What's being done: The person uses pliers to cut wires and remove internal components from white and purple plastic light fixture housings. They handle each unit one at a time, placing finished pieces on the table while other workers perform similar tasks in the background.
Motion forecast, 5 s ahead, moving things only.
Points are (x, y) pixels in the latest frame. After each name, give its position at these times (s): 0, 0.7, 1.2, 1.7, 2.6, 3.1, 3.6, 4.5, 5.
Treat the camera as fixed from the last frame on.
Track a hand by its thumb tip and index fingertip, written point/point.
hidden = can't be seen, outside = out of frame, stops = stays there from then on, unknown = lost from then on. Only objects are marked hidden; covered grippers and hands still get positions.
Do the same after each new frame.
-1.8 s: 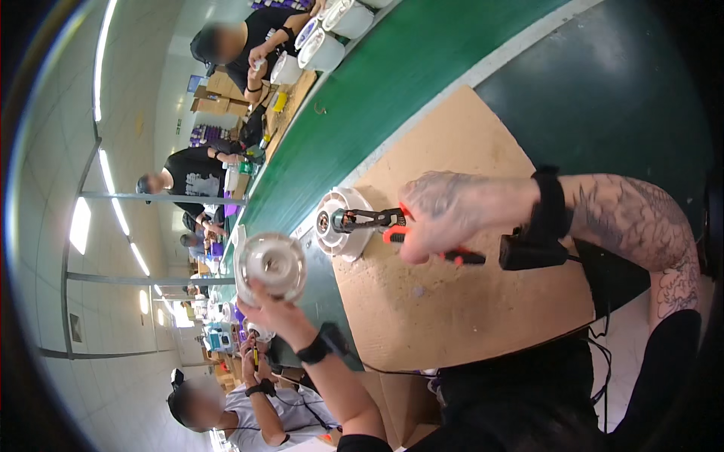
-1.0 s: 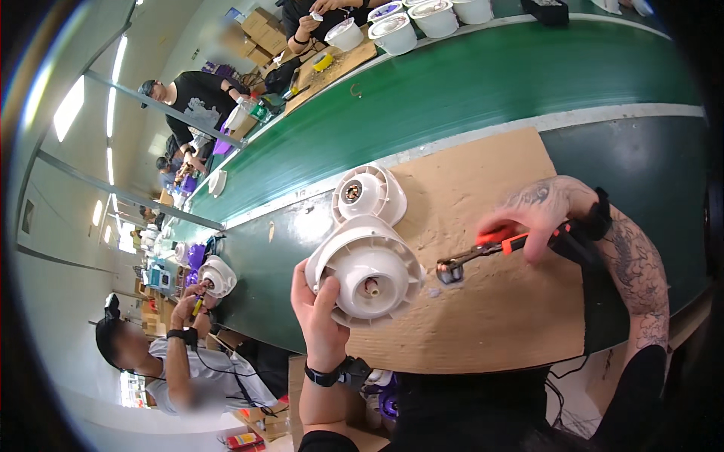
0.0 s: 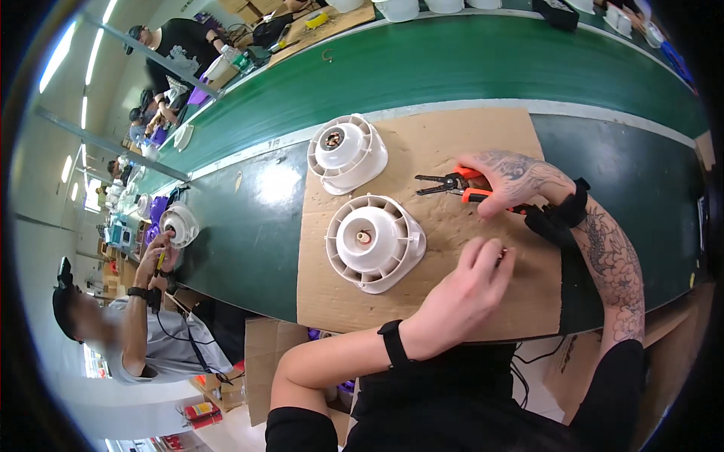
orange and black pliers: (456, 183) (447, 195) (424, 225) (417, 225) (442, 180) (453, 173) (433, 225) (399, 255) (396, 221)
white plastic housing: (374, 243) (379, 240) (366, 245) (370, 240) (353, 234) (397, 238) (404, 264) (401, 264) (386, 264)
small copper-wound motor stator: (501, 254) (485, 262) stops
left hand: (488, 287)/(505, 251) (399, 282)/(343, 215) (381, 288)/(363, 215) (371, 284)/(373, 204) (299, 244)/(364, 209) (412, 295)/(380, 234) (391, 277)/(381, 267) (393, 298)/(373, 220) (389, 295)/(369, 221)
right hand: (487, 214)/(470, 179) (478, 215)/(459, 177) (461, 216)/(435, 187) (452, 214)/(438, 187) (444, 243)/(420, 173) (450, 209)/(446, 185) (470, 254)/(442, 201) (434, 242)/(403, 221) (413, 249)/(392, 233)

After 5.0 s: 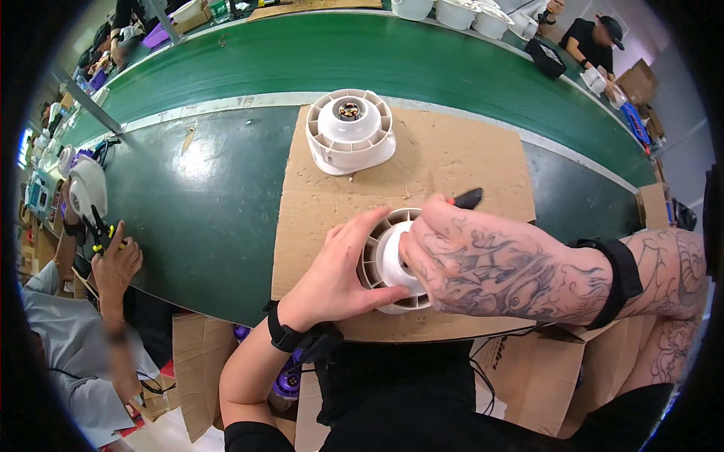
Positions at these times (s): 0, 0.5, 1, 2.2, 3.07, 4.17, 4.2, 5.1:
orange and black pliers: (447, 215) (446, 236) (457, 252) (539, 223) (528, 228) (526, 233) (526, 234) (523, 239)
white plastic housing: (396, 259) (413, 259) (414, 261) (391, 252) stops
small copper-wound motor stator: (490, 264) (490, 264) (490, 264) (458, 266) (439, 222) (370, 100) (366, 88) (340, 58)
thin red and black wire: (412, 256) (416, 247) (394, 270) (325, 55) stops
left hand: (404, 293)/(388, 209) (406, 293)/(392, 209) (411, 287)/(413, 259) (471, 283)/(472, 259) (485, 265)/(499, 236) (437, 117)/(438, 99) (431, 105)/(432, 87) (395, 60)/(396, 31)
right hand: (461, 245)/(442, 227) (496, 231)/(462, 201) (519, 250)/(477, 210) (540, 244)/(543, 208) (531, 251)/(534, 210) (530, 256)/(532, 216) (530, 256)/(532, 217) (529, 260)/(526, 220)

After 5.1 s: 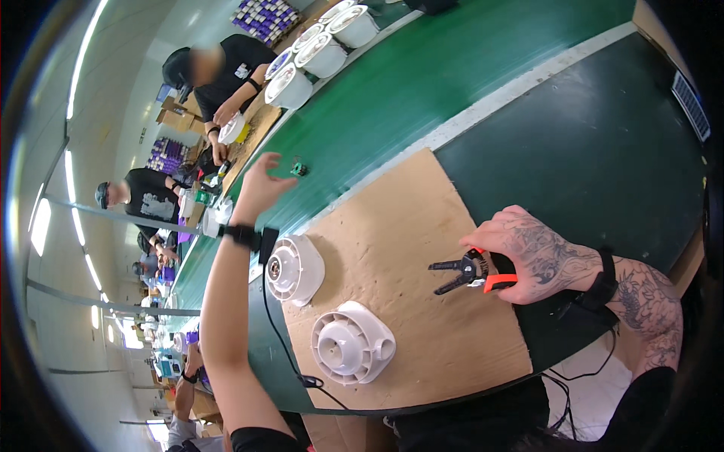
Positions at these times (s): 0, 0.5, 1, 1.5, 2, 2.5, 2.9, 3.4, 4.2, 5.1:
orange and black pliers: (476, 269) (488, 253) (491, 246) (495, 250) (440, 250) (333, 250) (323, 264) (323, 276) (320, 282) (328, 281)
white plastic housing: (352, 344) (343, 352) (255, 275) (215, 252) stops
white plastic housing: (294, 269) (294, 269) (294, 269) (294, 269) (315, 273) (326, 266) (278, 286) (285, 288) (263, 283) (293, 289)
small copper-wound motor stator: (274, 269) (274, 269) (274, 269) (274, 269) (298, 277) (306, 265) (274, 291) (291, 288) (283, 286) (302, 290)
left hand: (292, 184)/(277, 159) (351, 391)/(335, 350) (259, 281)/(240, 254) (274, 245)/(279, 255) (280, 273)/(286, 265) (302, 270)/(301, 261) (266, 288)/(257, 271) (271, 293)/(256, 276) (271, 298)/(247, 288) (277, 290)/(263, 272)
right hand: (499, 285)/(470, 243) (512, 273)/(478, 231) (513, 268)/(482, 229) (515, 272)/(483, 227) (477, 301)/(421, 256) (343, 284)/(338, 264) (346, 287)/(333, 249) (362, 282)/(340, 257) (333, 309)/(352, 296) (369, 281)/(342, 258)

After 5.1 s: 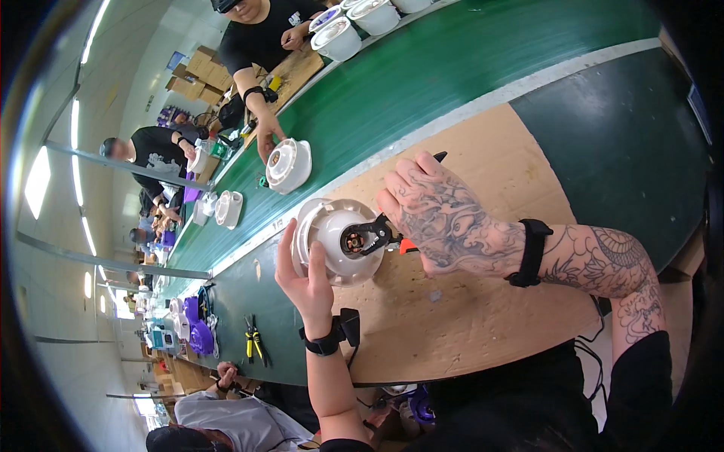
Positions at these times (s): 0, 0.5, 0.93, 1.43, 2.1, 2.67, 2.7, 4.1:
orange and black pliers: (385, 233) (381, 244) (383, 238) (386, 225) (392, 211) (391, 211) (391, 212) (396, 221)
white plastic housing: (337, 243) (336, 254) (335, 252) (335, 241) (339, 225) (330, 221) stops
white plastic housing: (288, 165) (288, 165) (288, 165) (272, 191) (313, 189) hidden hidden (346, 195)
small copper-wound motor stator: (354, 241) (352, 253) (352, 246) (358, 233) (362, 219) (364, 217) (363, 217) (361, 225)
left hand: (315, 244)/(297, 223) (315, 242)/(309, 222) (316, 227)/(311, 216) (284, 207)/(269, 197) (328, 232)/(313, 214) (339, 231)/(294, 214) (338, 231)/(292, 214) (339, 246)/(282, 239)
right hand: (430, 235)/(406, 207) (427, 239)/(395, 211) (427, 241)/(403, 213) (428, 239)/(411, 204) (433, 222)/(416, 194) (430, 227)/(417, 195) (429, 229)/(417, 196) (438, 244)/(426, 204)

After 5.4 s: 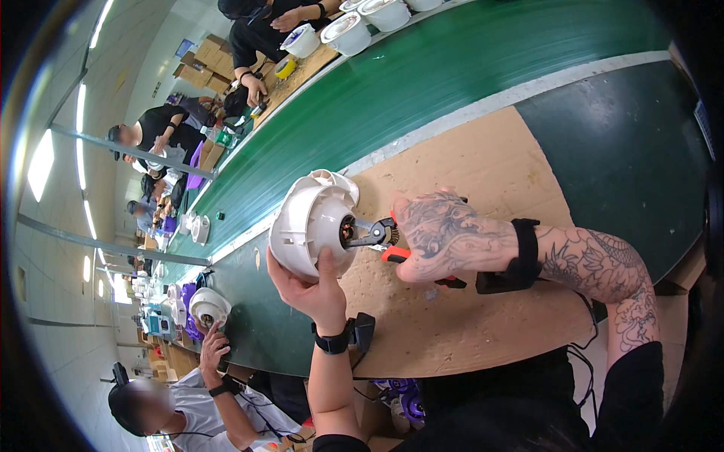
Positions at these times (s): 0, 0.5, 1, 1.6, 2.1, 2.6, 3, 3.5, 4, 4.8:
orange and black pliers: (385, 234) (378, 241) (389, 242) (404, 154) (425, 131) (450, 103) (525, 203) (525, 180) stops
white plastic housing: (313, 227) (296, 237) (268, 244) (360, 280) (394, 263) (375, 135) (395, 71) stops
small copper-wound motor stator: (347, 232) (362, 231) (377, 216) (404, 124) (405, 111) (421, 79) (454, 176) (404, 145) (371, 121) (356, 131)
left hand: (327, 248)/(270, 239) (324, 256)/(263, 252) (296, 252)/(244, 257) (349, 256)/(354, 222) (376, 257)/(358, 269) (424, 229)/(392, 184) (460, 208)/(461, 170) (446, 138)/(432, 121) (400, 113)/(377, 108) (379, 114)/(370, 130)
right hand: (414, 263)/(416, 233) (396, 273)/(418, 264) (417, 267)/(410, 265) (447, 188)/(420, 183) (456, 141)/(437, 161) (493, 129)/(457, 139) (570, 230)/(530, 239) (557, 201)/(526, 223) stops

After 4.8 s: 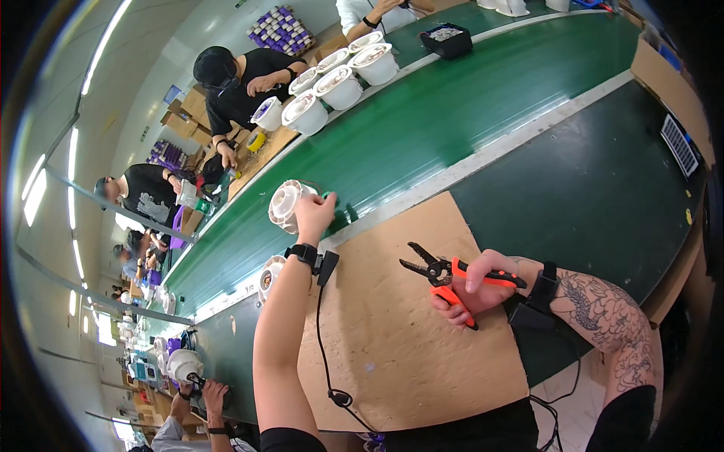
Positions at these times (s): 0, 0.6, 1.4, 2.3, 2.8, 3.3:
orange and black pliers: (440, 272) (443, 270) (449, 265) (362, 311) (343, 318) (343, 311)
white plastic housing: (270, 279) (270, 279) (315, 311) (303, 318) (298, 318) (303, 313)
small copper-wound motor stator: (328, 197) (298, 162) stops
left hand: (334, 196)/(328, 210) (336, 211)/(316, 192) (341, 334)/(284, 291) (306, 329)/(268, 300) (284, 332)/(258, 310) (294, 327)/(261, 309)
right hand: (471, 289)/(449, 309) (474, 288)/(451, 307) (489, 277)/(461, 297) (384, 342)/(369, 308) (369, 333)/(358, 299) (385, 320)/(371, 295)

